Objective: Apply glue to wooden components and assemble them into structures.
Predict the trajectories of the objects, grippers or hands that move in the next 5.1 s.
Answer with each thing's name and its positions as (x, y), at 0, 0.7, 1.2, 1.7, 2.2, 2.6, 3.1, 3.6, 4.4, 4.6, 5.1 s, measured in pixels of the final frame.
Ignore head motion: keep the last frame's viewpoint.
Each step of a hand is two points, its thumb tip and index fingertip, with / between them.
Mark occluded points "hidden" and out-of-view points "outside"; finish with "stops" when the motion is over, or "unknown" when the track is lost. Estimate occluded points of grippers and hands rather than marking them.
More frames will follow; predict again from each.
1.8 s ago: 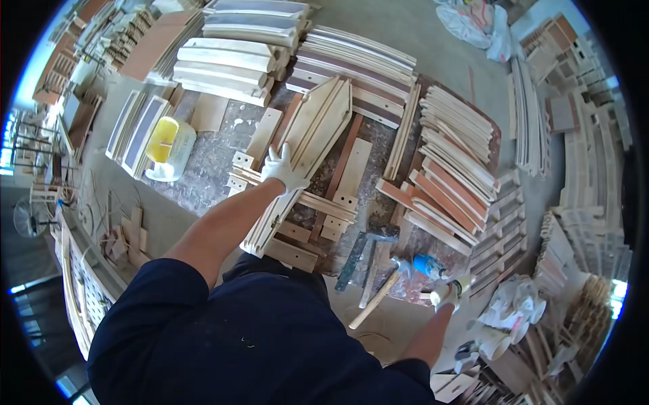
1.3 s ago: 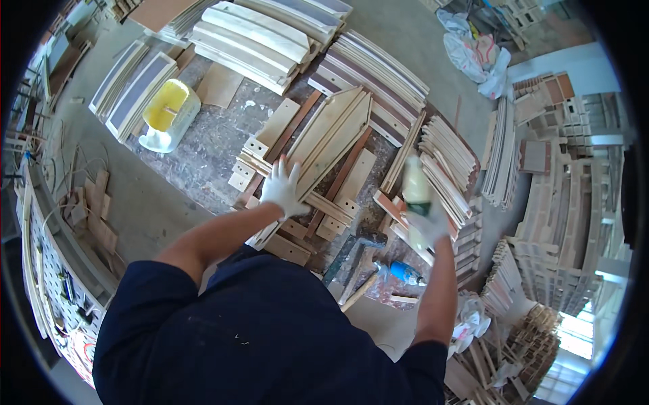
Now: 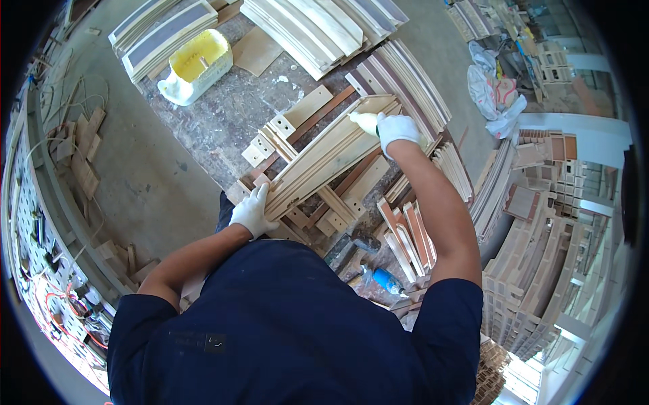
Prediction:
glue squeeze bottle with green label: (375, 126) (331, 184) (400, 138) (409, 122) (365, 164) (333, 199) (410, 138) (403, 132) (325, 216) (312, 230) (313, 219)
left hand: (274, 223)/(266, 184) (275, 223)/(267, 184) (274, 221)/(265, 183) (272, 222)/(264, 184) (273, 221)/(265, 183) (273, 222)/(265, 183) (270, 224)/(259, 185) (267, 223)/(254, 187) (263, 221)/(264, 185) (261, 219)/(265, 186) (253, 220)/(261, 197)
right hand: (385, 124)/(389, 125) (336, 182)/(338, 170) (407, 155)/(412, 142) (417, 127)/(420, 125) (372, 162)/(376, 159) (341, 199)/(341, 188) (414, 152)/(419, 141) (412, 135)/(413, 134) (333, 216)/(338, 214) (322, 229)/(327, 228) (322, 224)/(327, 218)

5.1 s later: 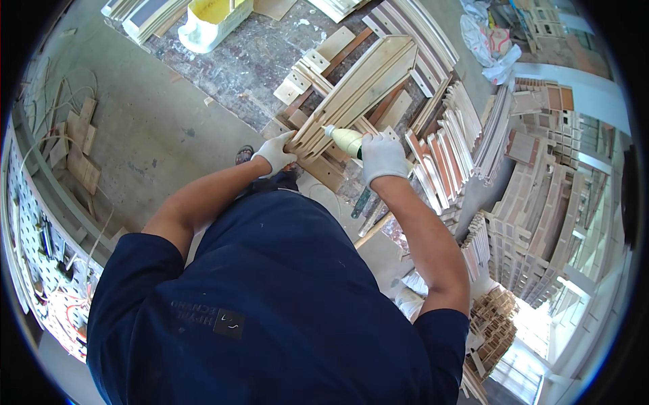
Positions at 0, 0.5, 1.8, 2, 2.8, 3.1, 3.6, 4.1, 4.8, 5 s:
glue squeeze bottle with green label: (359, 146) (349, 145) (373, 171) (369, 175) (522, 253) (443, 238) (433, 226) (422, 229) stops
left hand: (292, 159)/(295, 135) (292, 159)/(296, 144) (293, 158)/(294, 143) (293, 158)/(294, 143) (277, 153)/(276, 146) (268, 152)/(269, 144) (287, 128)/(269, 107) (342, 88)/(324, 67) (185, 55)/(161, 55) (188, 52)/(173, 48)
right hand: (369, 149)/(372, 144) (362, 148)/(366, 143) (366, 169)/(370, 161) (364, 174)/(368, 167) (493, 264)/(502, 247) (435, 226)/(432, 230) (427, 220)/(422, 221) (423, 231)/(416, 234) (411, 178)/(414, 166) (403, 153)/(405, 139)

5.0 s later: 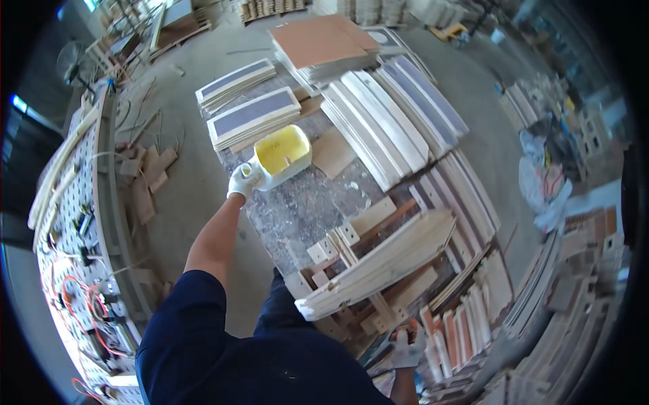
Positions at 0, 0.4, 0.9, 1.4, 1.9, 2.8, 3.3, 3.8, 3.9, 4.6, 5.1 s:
cut-open plastic jug of yellow glue: (278, 158) (292, 182) (355, 286) (377, 297) (375, 258) (372, 260) (379, 264) (400, 277) (399, 277) (396, 275) (396, 273)
thin wooden glue brush: (287, 161) (287, 161) (369, 315) (388, 298) (446, 245) (434, 212) (461, 225) (455, 248) (448, 250) (451, 254) (465, 252)
left hand: (255, 177)/(245, 166) (263, 202)/(255, 185) (312, 290)/(309, 268) (338, 295)/(338, 282) (333, 263)/(332, 257) (329, 269)/(327, 261) (335, 269)/(337, 257) (359, 276)/(359, 268) (358, 277)/(359, 268) (352, 278)/(352, 269) (351, 273)/(353, 249)
right hand: (402, 332)/(410, 319) (343, 256)/(352, 238) (364, 319)/(364, 306) (387, 300)/(388, 290) (458, 248)/(461, 242) (441, 215)/(440, 210) (468, 227)/(471, 218) (457, 252)/(457, 245) (451, 252)/(450, 245) (457, 253)/(457, 248) (468, 253)/(468, 249)

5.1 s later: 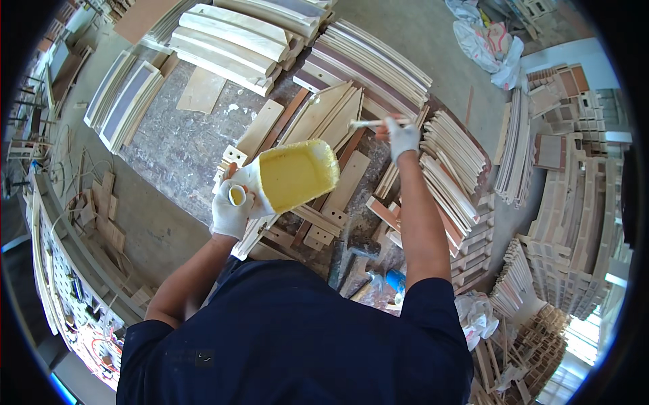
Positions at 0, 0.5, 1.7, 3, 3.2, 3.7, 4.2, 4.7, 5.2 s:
cut-open plastic jug of yellow glue: (288, 178) (258, 223) (181, 251) (187, 253) (183, 255) stops
thin wooden glue brush: (378, 123) (280, 199) (265, 201) (296, 208) (292, 216) (287, 222) (291, 222) (282, 222) (276, 232)
left hand: (247, 199)/(236, 173) (224, 235)/(212, 217) (177, 273)/(161, 258) (176, 272)/(161, 254) (173, 273)/(158, 255) (173, 273)/(157, 257) (166, 274)/(157, 255) stops
right hand: (386, 123)/(386, 118) (272, 226)/(268, 217) (253, 213)/(249, 205) (299, 215)/(299, 204) (291, 225)/(288, 217) (285, 233)/(282, 225) (289, 226)/(289, 219) (278, 231)/(279, 224) (273, 243)/(270, 236)

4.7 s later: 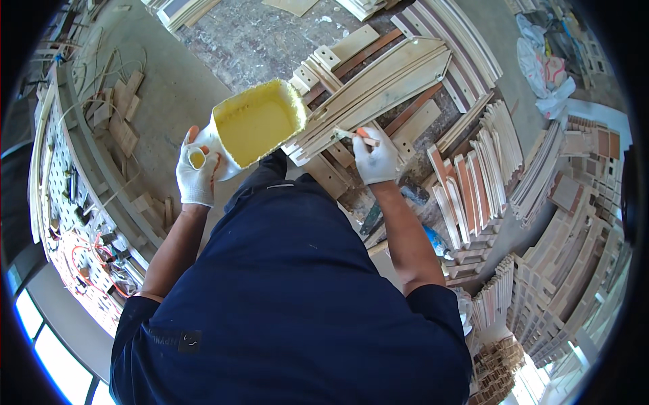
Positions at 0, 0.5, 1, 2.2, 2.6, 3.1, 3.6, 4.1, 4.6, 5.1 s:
cut-open plastic jug of yellow glue: (251, 127) (254, 127) (255, 125) (256, 81) (235, 12) (259, 0) stops
thin wooden glue brush: (354, 137) (346, 144) (355, 146) outside stops
curved grooved wooden rail: (373, 104) (373, 104) (373, 104) (373, 104) (373, 104) (383, 111) (416, 105) (466, 168) (499, 207) (479, 334)
curved grooved wooden rail: (362, 88) (362, 88) (362, 88) (362, 88) (362, 88) (362, 88) (362, 88) (367, 79) (373, 73) (474, 181)
left hand: (213, 151)/(199, 131) (215, 150)/(199, 131) (215, 151)/(199, 132) (214, 120)/(200, 100) (210, 50)/(201, 41) (208, 54)/(200, 48) (254, 102)/(255, 90) (347, 96)/(339, 69) (371, 89)/(373, 62) (462, 173)/(479, 172)
right hand: (359, 139)/(361, 132) (350, 150)/(348, 142) (361, 150)/(360, 143) (290, 112)/(294, 79) (378, 137)/(387, 131) (399, 111)/(393, 115) (423, 104)/(408, 113) (490, 166)/(474, 164) (511, 219)/(502, 206) (465, 346)/(474, 321)

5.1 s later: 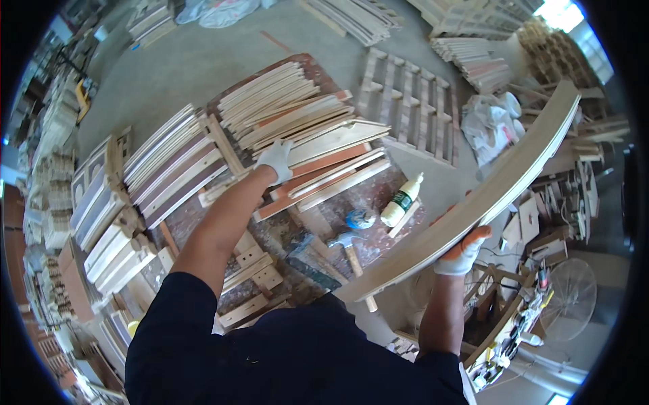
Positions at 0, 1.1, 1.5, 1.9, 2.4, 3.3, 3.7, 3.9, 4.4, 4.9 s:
curved grooved wooden rail: (482, 208) (102, 357) outside (140, 400) (132, 388) (126, 374) (129, 366) (124, 369) (118, 354) (115, 342)
curved grooved wooden rail: (299, 150) (283, 146) stops
black rubber mallet: (312, 257) (312, 257) (312, 257) (312, 257) (312, 257) (312, 257) (312, 257) (299, 246) (307, 249) (304, 244)
left hand: (287, 169)/(289, 144) outside/(74, 359) outside outside/(119, 392) outside/(113, 377) (128, 387)/(107, 353) (156, 351)/(127, 334) (152, 352)/(125, 338) (152, 347)/(129, 332) (160, 342)/(138, 326)
right hand: (490, 238)/(466, 197) (180, 343)/(159, 291) (176, 384)/(145, 367) (170, 368)/(146, 351) (167, 363)/(145, 343) (203, 308)/(191, 283) (282, 239)/(284, 226) (295, 246)/(298, 229) (309, 249)/(312, 246) (309, 244)/(311, 241)

